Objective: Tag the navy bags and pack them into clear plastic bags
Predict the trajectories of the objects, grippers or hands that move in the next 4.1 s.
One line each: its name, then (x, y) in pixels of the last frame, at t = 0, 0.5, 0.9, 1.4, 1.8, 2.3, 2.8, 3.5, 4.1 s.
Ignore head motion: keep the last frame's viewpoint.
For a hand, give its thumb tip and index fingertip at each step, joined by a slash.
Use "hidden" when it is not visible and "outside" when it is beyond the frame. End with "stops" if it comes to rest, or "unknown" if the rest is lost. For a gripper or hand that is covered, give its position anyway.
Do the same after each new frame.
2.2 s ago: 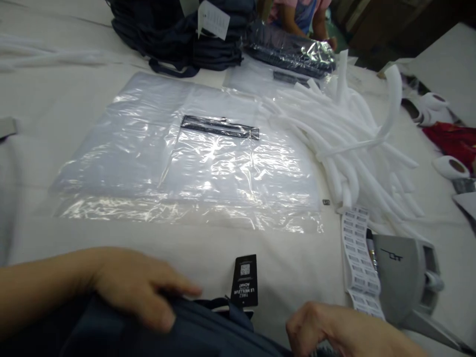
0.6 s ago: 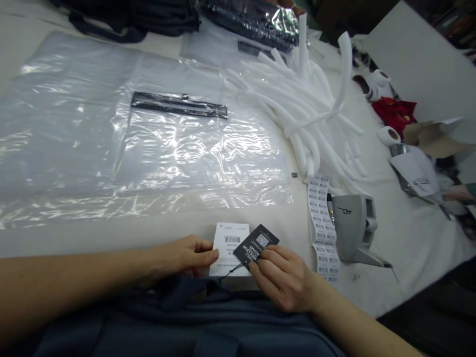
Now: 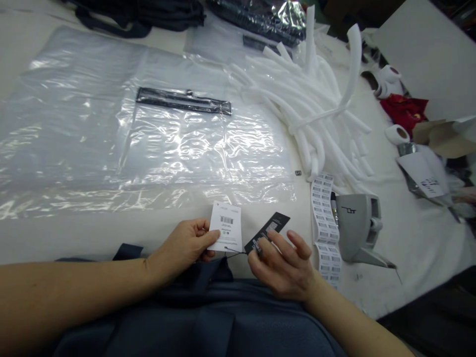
black hang tag: (267, 234) (262, 238) (257, 248) (263, 233) (244, 215) (247, 214) (251, 225) (250, 222) (247, 225)
right hand: (258, 255)/(250, 255) (256, 242)/(256, 246) (246, 256)/(256, 241) (262, 240)/(242, 225) (258, 206)/(254, 210) (265, 187)/(254, 207) (259, 217)/(259, 221) (256, 215)/(258, 218) (253, 221)/(246, 223)

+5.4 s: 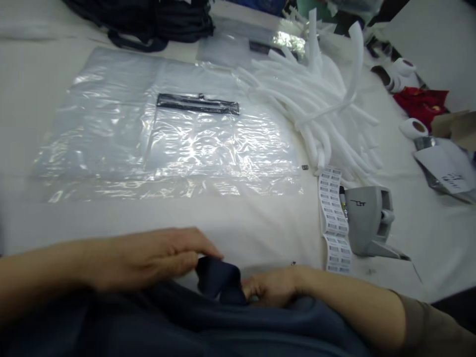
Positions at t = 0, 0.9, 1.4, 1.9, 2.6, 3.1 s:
navy duffel bag: (201, 327) (178, 341) (198, 257) (170, 305) (153, 356) (164, 306)
left hand: (197, 269)/(211, 263) (169, 338)/(166, 346) (169, 216)/(168, 245) unknown
right hand: (240, 327)/(237, 335) (284, 303)/(257, 355) (265, 225)/(258, 263) (259, 232)/(257, 217) (199, 308)/(189, 298) (217, 277)/(204, 268)

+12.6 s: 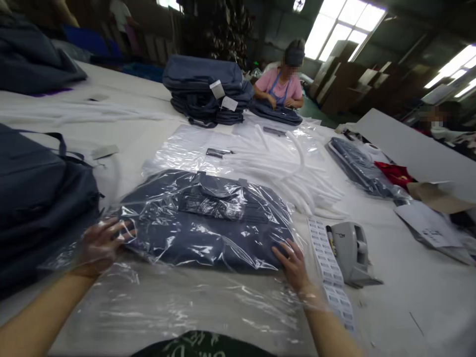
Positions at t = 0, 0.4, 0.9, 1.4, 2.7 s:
navy duffel bag: (208, 220) (208, 220) (212, 223) (210, 226) (193, 223)
clear plastic bag: (201, 253) (201, 248) (204, 255) (200, 260) (190, 250)
strip of barcode stickers: (329, 273) (329, 273) (329, 273) (329, 273) (335, 302)
left hand: (123, 239)/(129, 232) (123, 257)/(138, 240) (84, 273)/(81, 274) (101, 288)/(104, 285) (205, 288)/(222, 275)
right hand: (285, 257)/(271, 251) (250, 269)/(240, 247) (245, 261)/(235, 245) (252, 256)/(233, 248) (352, 356)/outside

